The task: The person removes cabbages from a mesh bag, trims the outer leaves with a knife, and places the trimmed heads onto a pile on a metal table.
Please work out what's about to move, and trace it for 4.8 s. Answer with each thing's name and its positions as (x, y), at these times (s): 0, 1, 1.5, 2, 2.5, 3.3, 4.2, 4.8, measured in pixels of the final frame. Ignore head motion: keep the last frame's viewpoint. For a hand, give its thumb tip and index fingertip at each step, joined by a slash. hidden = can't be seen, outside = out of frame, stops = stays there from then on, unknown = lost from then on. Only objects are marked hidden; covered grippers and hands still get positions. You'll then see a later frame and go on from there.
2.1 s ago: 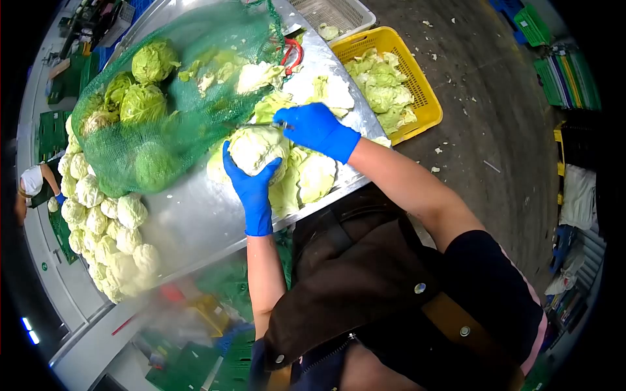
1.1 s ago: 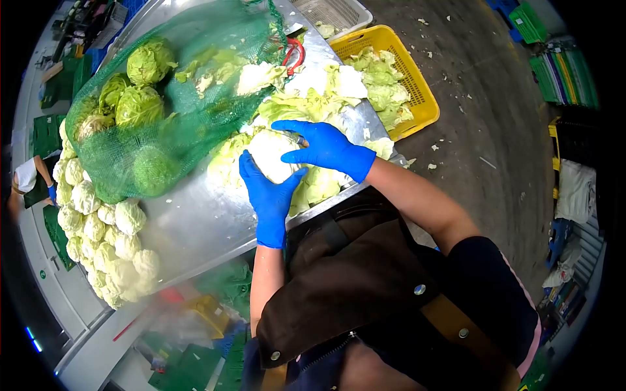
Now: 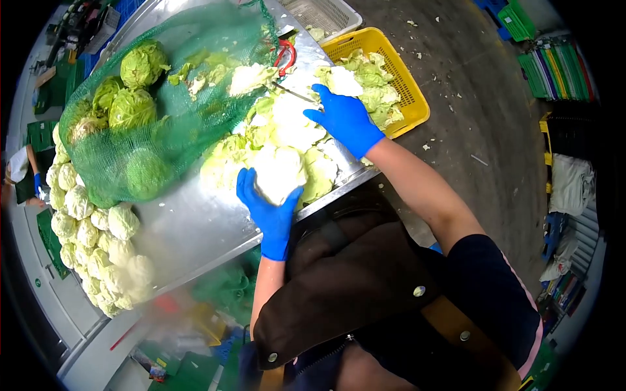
knife: (298, 96) (284, 121) (281, 127) (269, 148) (246, 147) (226, 151) (189, 205) (209, 197)
pale cabbage: (277, 174) (287, 186) (280, 185) (260, 204) (238, 196) (195, 198) (85, 253) (79, 245)
bunch of loose cabbage leaves: (289, 132) (289, 132) (289, 132) (289, 132) (289, 132) (289, 132) (289, 132) (268, 142)
left hand: (299, 190)/(251, 172) (302, 206)/(261, 179) (298, 191)/(256, 166) (261, 207)/(234, 187) (275, 197)/(241, 172) (214, 205)/(185, 189) (85, 276)/(83, 254) (73, 264)/(74, 261)
right hand: (307, 114)/(320, 100) (276, 139)/(278, 112) (280, 140)/(285, 136) (284, 158)/(283, 148) (258, 178)/(244, 129) (243, 182)/(239, 174) (195, 222)/(195, 213) (210, 216)/(218, 211)

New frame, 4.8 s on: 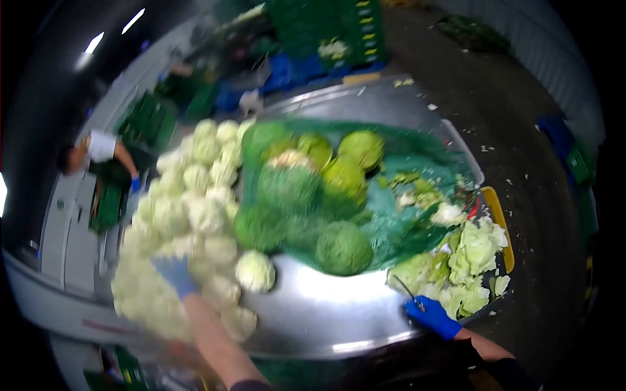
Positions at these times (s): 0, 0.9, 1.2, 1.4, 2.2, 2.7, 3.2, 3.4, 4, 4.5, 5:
knife: (411, 294) (468, 250) (480, 238) (480, 238) (463, 178) (469, 191) (480, 265) (492, 255) (479, 268) (477, 269) (477, 275)
green cabbage with blemished base: (361, 151) (361, 151) (361, 151) (361, 151) (415, 177) (440, 184) (447, 274) (456, 266) (459, 264) (459, 264) (448, 277)
bunch of loose cabbage leaves: (460, 266) (488, 217) (482, 235) stops
left hand: (156, 260)/(154, 257) (261, 269)/(252, 249) (389, 202)/(381, 183) (374, 156)/(359, 148) (406, 180)/(386, 171) (452, 185)/(434, 163) (471, 283)/(450, 261) (474, 273)/(454, 250) (481, 269)/(457, 247) (480, 274)/(457, 249) (466, 283)/(441, 271)
right hand: (409, 309)/(409, 307) (492, 239)/(489, 242) (476, 247)/(473, 249) (475, 252)/(472, 255) (458, 191)/(461, 180) (461, 202)/(459, 201) (475, 281)/(470, 272) (488, 269)/(491, 262) (480, 276)/(480, 271) (475, 273)/(474, 257) (479, 282)/(475, 279)

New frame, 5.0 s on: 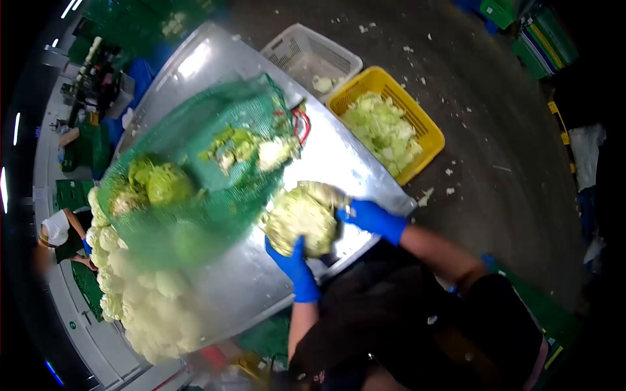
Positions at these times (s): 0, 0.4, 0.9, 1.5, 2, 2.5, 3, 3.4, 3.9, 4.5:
knife: (338, 206) (365, 148) (312, 205) (319, 177) (300, 209) (307, 172) (303, 171) (302, 172) (285, 193) (305, 201)
green cabbage with blemished base: (299, 222) (303, 231) (307, 217) (312, 227) (298, 213) (307, 222) (309, 215) (304, 226) (289, 220) (294, 209)
left hand: (301, 236)/(268, 230) (280, 248)/(276, 227) (325, 229)/(277, 216) (307, 240)/(280, 201) (324, 225)/(267, 209) (314, 246)/(270, 202) (329, 231)/(278, 215) (314, 249)/(274, 213) (314, 226)/(263, 224) (327, 226)/(268, 212)
right hand: (340, 216)/(340, 210) (368, 163)/(373, 158) (323, 218)/(323, 186) (325, 198)/(322, 168) (318, 217)/(313, 184) (309, 192)/(305, 159) (307, 183)/(321, 179) (307, 185)/(303, 153) (292, 214)/(295, 191) (315, 217)/(315, 193)

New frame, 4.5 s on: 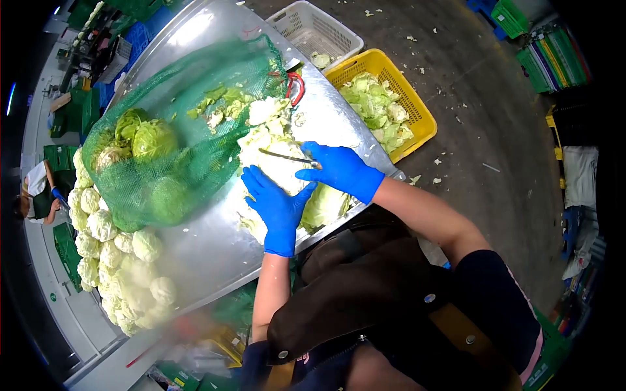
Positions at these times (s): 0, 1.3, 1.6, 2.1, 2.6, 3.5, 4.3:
knife: (291, 158) (319, 146) (281, 145) (286, 165) (300, 118) (274, 148) (280, 160)
green cabbage with blemished base: (280, 166) (277, 181) (276, 178) (278, 168) (283, 187) (281, 175) (274, 158)
left hand: (312, 188)/(252, 167) (296, 206)/(250, 176) (280, 196)/(231, 182) (305, 186)/(255, 160) (298, 207)/(248, 179) (291, 195)/(248, 162) (304, 174)/(260, 157)
right hand: (301, 175)/(303, 152) (318, 159)/(324, 139) (282, 167)/(276, 139) (297, 180)/(299, 144) (310, 136)/(317, 127) (281, 167)/(273, 145) (299, 169)/(288, 132)

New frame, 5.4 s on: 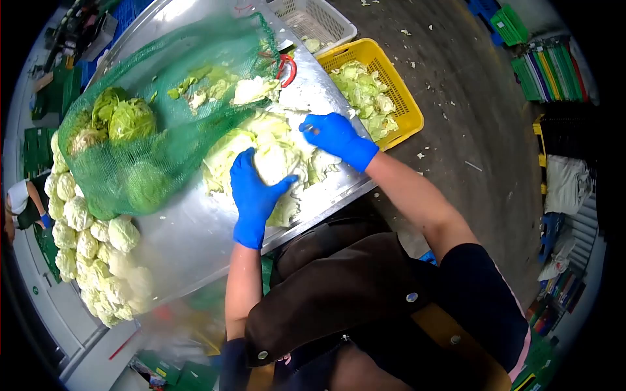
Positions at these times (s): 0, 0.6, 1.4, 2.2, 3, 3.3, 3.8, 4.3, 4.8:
knife: (299, 125) (281, 157) (283, 138) (295, 136) (315, 142) (317, 134) (319, 123) (332, 136) (328, 149)
green cabbage with blemished base: (276, 162) (289, 190) (269, 192) (278, 162) (301, 129) (305, 149) (290, 165) (286, 161) (286, 172)
left hand: (292, 177)/(250, 150) (307, 206)/(263, 179) (283, 208)/(240, 183) (283, 204)/(237, 179) (313, 154)/(271, 114) (320, 170)/(276, 131) (301, 189)/(251, 159) (300, 185)/(253, 153) (303, 191)/(263, 158)
right hand: (302, 137)/(303, 130) (278, 182)/(275, 152) (293, 153)/(299, 149) (299, 172)/(293, 130) (329, 160)/(337, 124) (331, 115)/(336, 106) (320, 149)/(339, 115) (332, 152)/(333, 137) (323, 168)/(329, 144)

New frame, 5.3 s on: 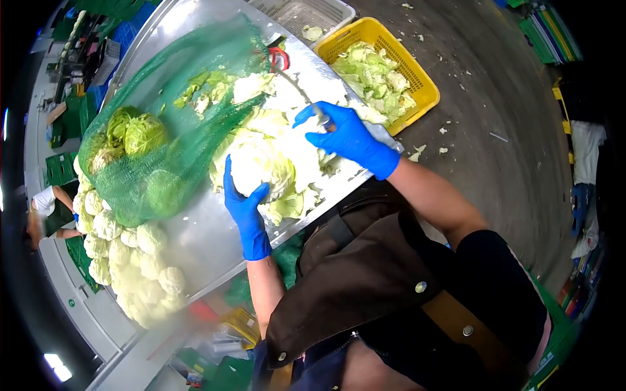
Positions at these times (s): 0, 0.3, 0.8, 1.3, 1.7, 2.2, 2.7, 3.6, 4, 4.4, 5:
knife: (306, 98) (270, 116) (274, 137) (277, 149) (316, 81) (373, 34) (301, 102) (307, 114) (309, 119) (303, 110) (94, 146)
green cabbage with blemished base: (260, 167) (238, 175) (233, 201) (212, 251) (221, 261) (146, 274) (116, 305) hidden hidden hidden hidden
brownish cabbage: (106, 160) (106, 160) (106, 160) (106, 160) (106, 160) (106, 160) (106, 160) (106, 160) (106, 160) (106, 160) (111, 172)
green mesh bag: (174, 127) (174, 127) (174, 127) (174, 127) (174, 127) (174, 127) (174, 127) (174, 127) (167, 133) (167, 136) (122, 155)
bunch of loose cabbage leaves: (289, 152) (289, 152) (285, 134) (295, 120) (279, 103) (238, 66) (238, 66) (238, 66) (238, 66) (238, 66) hidden
left hand: (262, 186)/(231, 161) (233, 202)/(212, 173) (262, 196)/(237, 179) (237, 234)/(212, 225) (242, 250)/(216, 251) (145, 293)/(138, 275) (117, 318)/(115, 308) (100, 273)/(98, 269) (133, 166)/(129, 159) (128, 209)/(128, 208) (113, 193)/(108, 192)
right hand: (309, 136)/(302, 120) (261, 140)/(260, 103) (263, 155)/(271, 158) (285, 161)/(290, 165) (328, 80)/(331, 92) (365, 46)/(368, 47) (303, 120)/(303, 126) (295, 127)/(299, 130) (299, 124)/(298, 131) (293, 128)/(292, 133) (97, 163)/(102, 144)

